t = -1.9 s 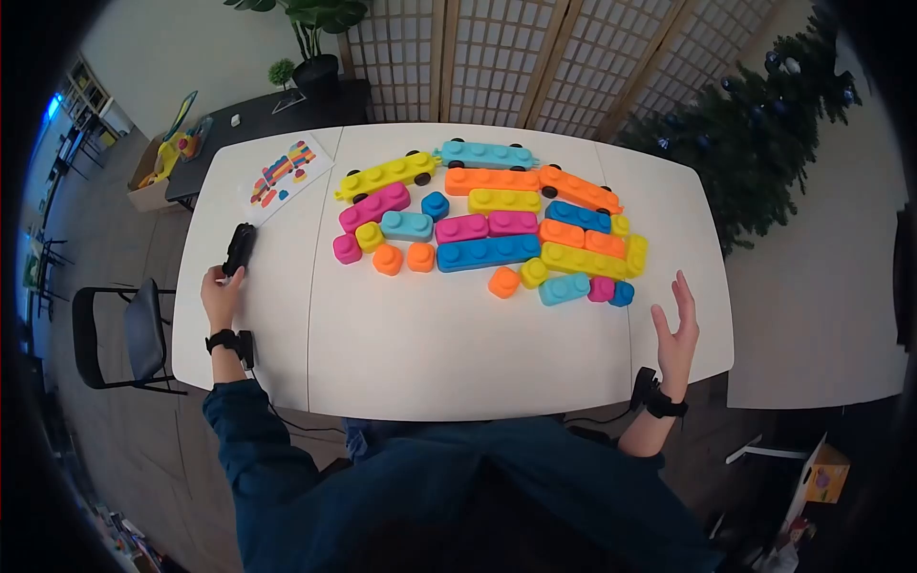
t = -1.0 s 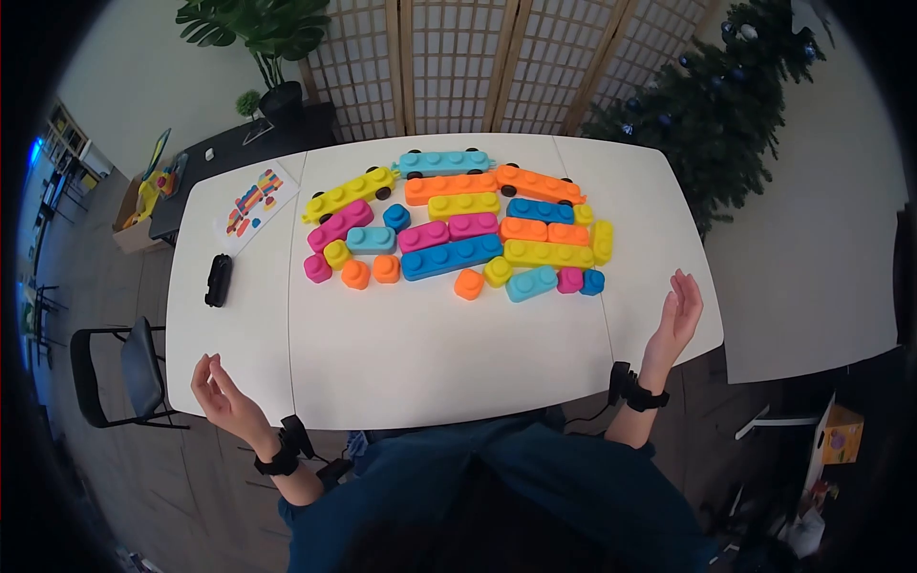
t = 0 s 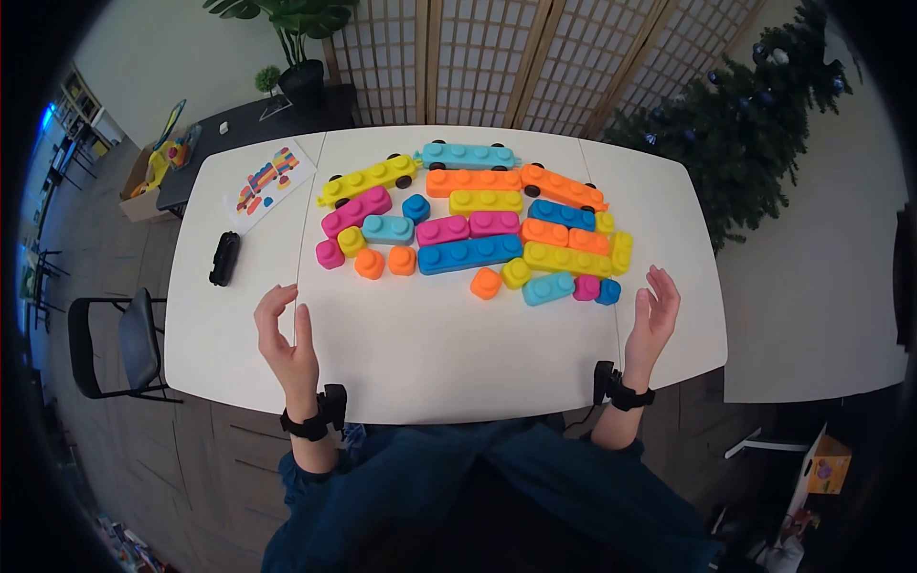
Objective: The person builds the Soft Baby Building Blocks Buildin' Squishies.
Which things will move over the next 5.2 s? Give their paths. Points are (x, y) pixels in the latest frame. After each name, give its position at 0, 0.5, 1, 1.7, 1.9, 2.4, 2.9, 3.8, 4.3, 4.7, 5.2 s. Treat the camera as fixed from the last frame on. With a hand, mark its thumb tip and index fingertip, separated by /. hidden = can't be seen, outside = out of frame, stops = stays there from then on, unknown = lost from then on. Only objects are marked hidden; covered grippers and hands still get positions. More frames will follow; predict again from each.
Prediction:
yellow wheeled base block: (368, 178) (368, 178) (369, 178) (361, 177) (344, 159) (471, 320) stops
pink single-stud block: (330, 254) (330, 254) (330, 254) (330, 254) (330, 254) (330, 254) (330, 254) (331, 254) (411, 315) (426, 323) (429, 320)
left hand: (298, 303)/(292, 290) (303, 225)/(291, 202) (338, 196)/(337, 173) (332, 206)/(331, 172) (318, 196)/(312, 163) (425, 343)/(431, 301) (436, 346)/(445, 306) (333, 262)/(328, 233) (407, 325)/(411, 292) (423, 334)/(432, 305) (426, 328)/(424, 286)
right hand: (641, 287)/(661, 267) (608, 288)/(629, 261) (610, 295)/(631, 268) (611, 300)/(625, 280) (611, 302)/(622, 283) (526, 328)/(530, 298) (519, 330)/(519, 308) stops

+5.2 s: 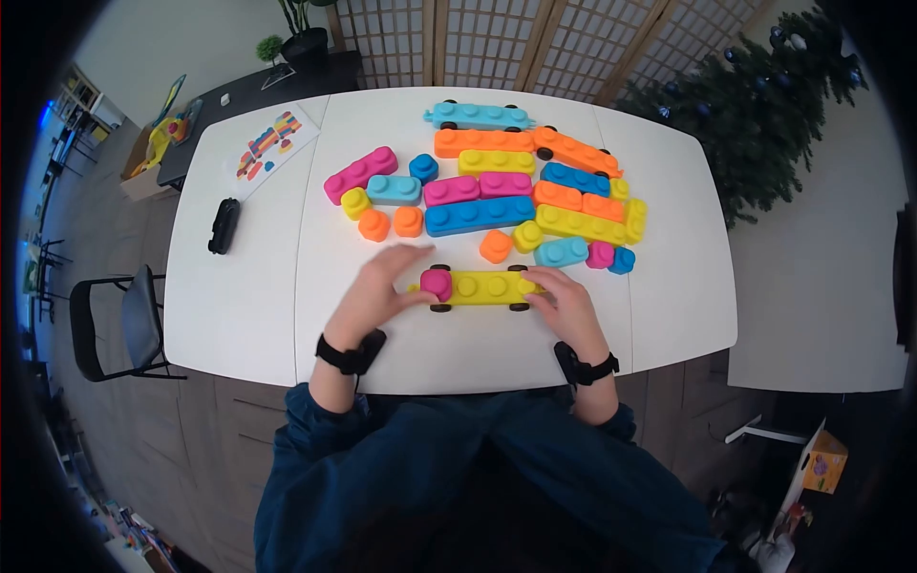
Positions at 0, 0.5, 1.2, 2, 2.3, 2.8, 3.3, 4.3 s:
pink three-stud block: (360, 173) (360, 170) (486, 264) (495, 286) (493, 280) (500, 269) stops
left hand: (432, 292)/(431, 247) (343, 180)/(334, 166) (451, 271)/(454, 242) (439, 295)/(439, 266) (438, 289)/(438, 262) (444, 276)/(445, 249) (443, 274)/(441, 248) (373, 214)/(365, 178)
right hand: (528, 294)/(526, 271) (528, 293)/(527, 271) (511, 282)/(519, 234) (519, 302)/(512, 270) (514, 296)/(509, 267) (520, 283)/(517, 255) (533, 276)/(538, 251) (531, 276)/(535, 252)

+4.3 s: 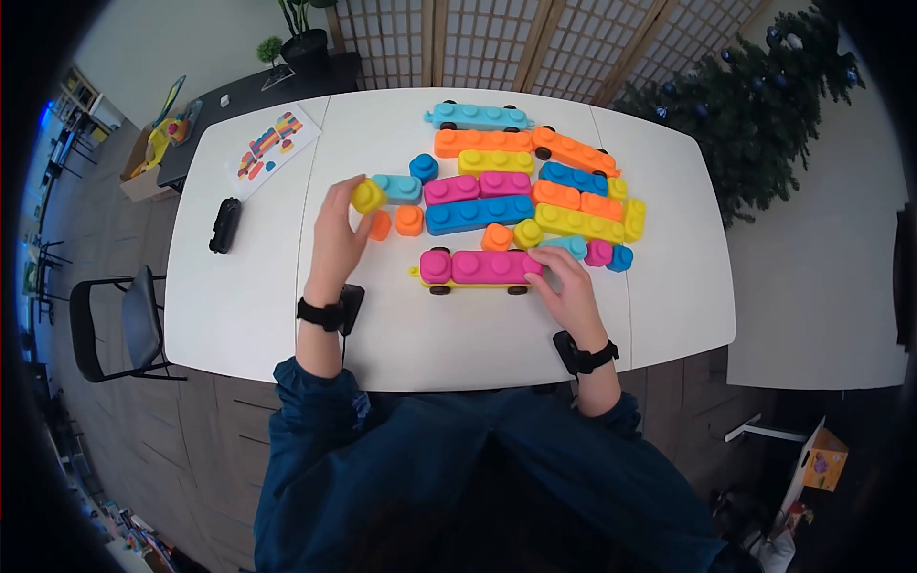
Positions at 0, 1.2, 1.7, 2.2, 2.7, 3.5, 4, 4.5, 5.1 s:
yellow wheeled base block: (479, 284) (479, 286) (464, 287) stops
pink single-stud block: (436, 266) hidden hidden hidden (415, 265) (420, 274) (421, 275) (425, 277) (417, 270)
pink three-stud block: (496, 268) (496, 269) (482, 270) (480, 270) (478, 271) (478, 283) stops
yellow single-stud block: (367, 196) (463, 263) (449, 265) stops
light blue two-stud block: (397, 189) (397, 189) (397, 189) (394, 189) (436, 203) (495, 262) (496, 269) stops
left hand: (373, 212)/(366, 177) (464, 279)/(471, 239) (447, 274)/(452, 232) (380, 194)/(378, 171) (421, 206)/(413, 182) (449, 285)/(450, 242) (449, 288)/(452, 246) (452, 289)/(452, 239) (416, 262)/(416, 231)
right hand: (530, 272)/(534, 250) (523, 274)/(527, 251) (511, 278)/(514, 255) unknown

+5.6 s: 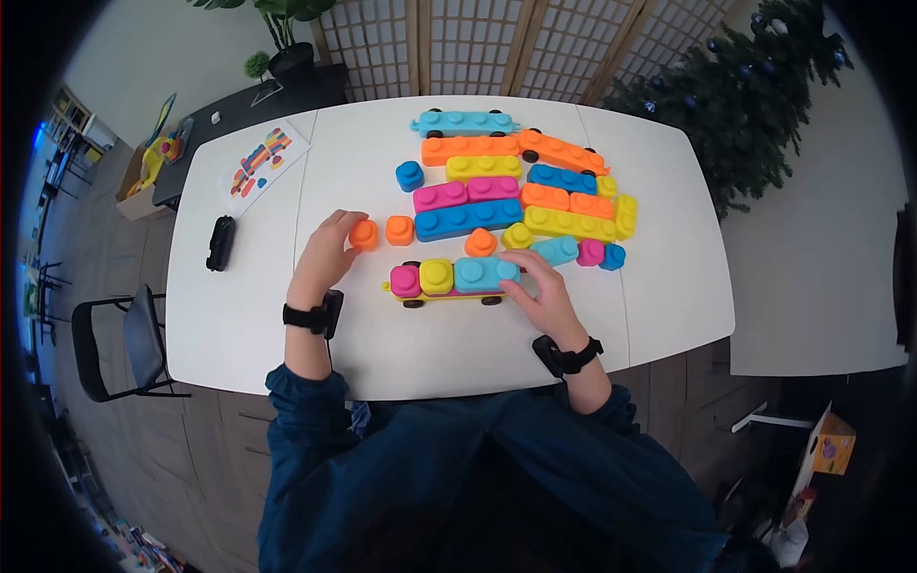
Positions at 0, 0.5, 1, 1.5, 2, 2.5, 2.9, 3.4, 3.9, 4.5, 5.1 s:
yellow wheeled base block: (451, 297) (457, 296) (464, 295) (449, 296) (449, 298) (449, 298) (448, 297) (448, 298) (443, 298) (382, 261) (364, 194)
pink three-stud block: (467, 294) (467, 294) (467, 293) (466, 293) (465, 295) (465, 294) (465, 294) (460, 293) (456, 293) (386, 250) (369, 179)
yellow single-stud block: (436, 276) (440, 279) (445, 281) (432, 276) (432, 275) (432, 275) (430, 276) (427, 276) (420, 280) (333, 258) (336, 182)
light blue two-stud block: (486, 275) (490, 274) (493, 274) (489, 276) (488, 280) (488, 280) (484, 288) (480, 289) (473, 289) (383, 240) (371, 164)
orange single-stud block: (364, 235) (466, 262) (471, 269) (468, 271) (467, 271) (467, 271) (466, 270) (462, 270) (455, 271) (351, 229) (351, 152)
orange single-stud block: (400, 231) (400, 231) (400, 231) (400, 231) (409, 221) (503, 248) (503, 266) (500, 269) (492, 268) (386, 208) (373, 131)
left hand: (362, 247)/(368, 214) (461, 283)/(465, 240) (463, 289)/(474, 249) (394, 243)/(395, 203) (411, 239)/(409, 204) (465, 278)/(468, 224) (428, 292)/(424, 258) (430, 298)/(431, 252) (418, 298)/(428, 248) (357, 273)/(338, 229) (350, 204)/(331, 171)

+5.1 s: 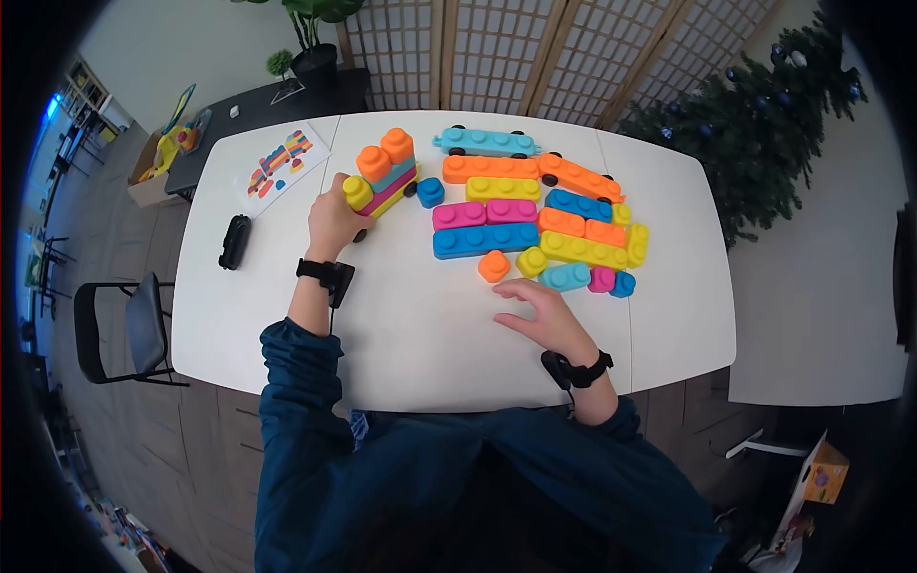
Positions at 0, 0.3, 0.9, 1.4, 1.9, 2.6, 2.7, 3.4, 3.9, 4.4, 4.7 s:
yellow wheeled base block: (384, 206) (386, 215) (388, 223) stops
pink three-stud block: (390, 192) (391, 201) (393, 208) stops
yellow single-stud block: (357, 192) (357, 204) (359, 213) stops
orange single-stud block: (374, 163) (372, 175) (375, 183) stops
light blue wheeled base block: (487, 142) (487, 142) (487, 142) (487, 142) (487, 143) (486, 137) (493, 130) (494, 311) stops
left hand: (369, 215)/(352, 181) (369, 227)/(351, 195) (379, 238)/(350, 193) (384, 271)/(373, 254) (418, 287)/(413, 270) (406, 286)/(402, 272) (405, 285)/(402, 272) (451, 332)/(453, 278) (458, 337)/(466, 297) stops
right hand: (496, 317)/(496, 287) (499, 319)/(497, 292) (529, 300)/(531, 273) (568, 248)/(570, 222) (522, 146)/(523, 134) (505, 149)/(497, 123) (514, 145)/(507, 117) (519, 325)/(511, 290) (520, 326)/(522, 298) (531, 318)/(537, 299) (532, 319)/(540, 298)

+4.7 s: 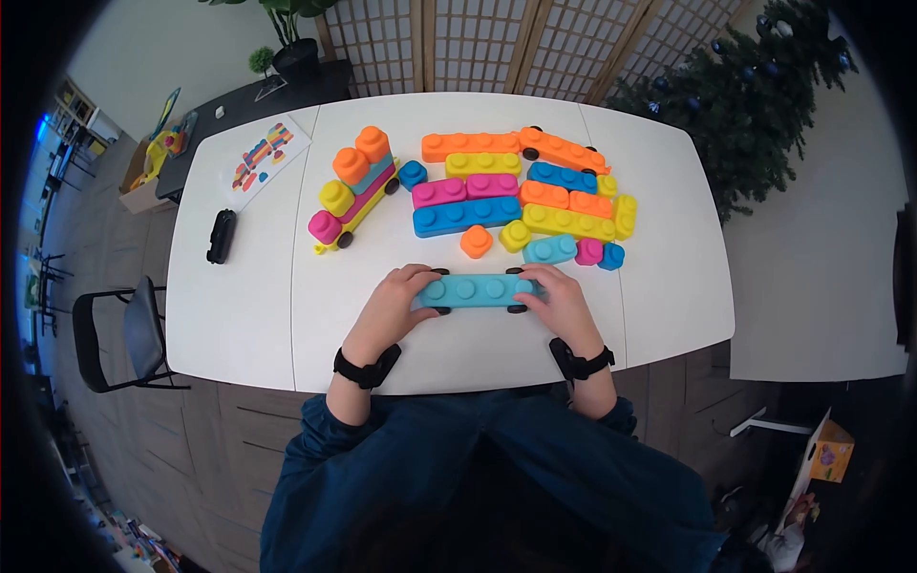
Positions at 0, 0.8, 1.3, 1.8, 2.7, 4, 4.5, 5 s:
orange four-stud block: (470, 145) (470, 145) (471, 145) (485, 143) (480, 284) (476, 280) stops
dark blue single-stud block: (413, 175) (413, 175) (413, 175) (413, 175) (413, 175) (417, 174) (417, 175) (422, 277)
left hand: (434, 312)/(440, 273) (428, 301)/(432, 278) (429, 298)/(431, 278) (428, 295)/(423, 258) (437, 301)/(435, 268) (405, 180)/(419, 160) (416, 178)/(414, 160) (424, 281)/(422, 259)
right hand: (516, 294)/(524, 272) (539, 209)/(547, 193) (506, 141)/(508, 131) (535, 152)/(542, 135) (528, 286)/(531, 265) (520, 284)/(525, 262) stops

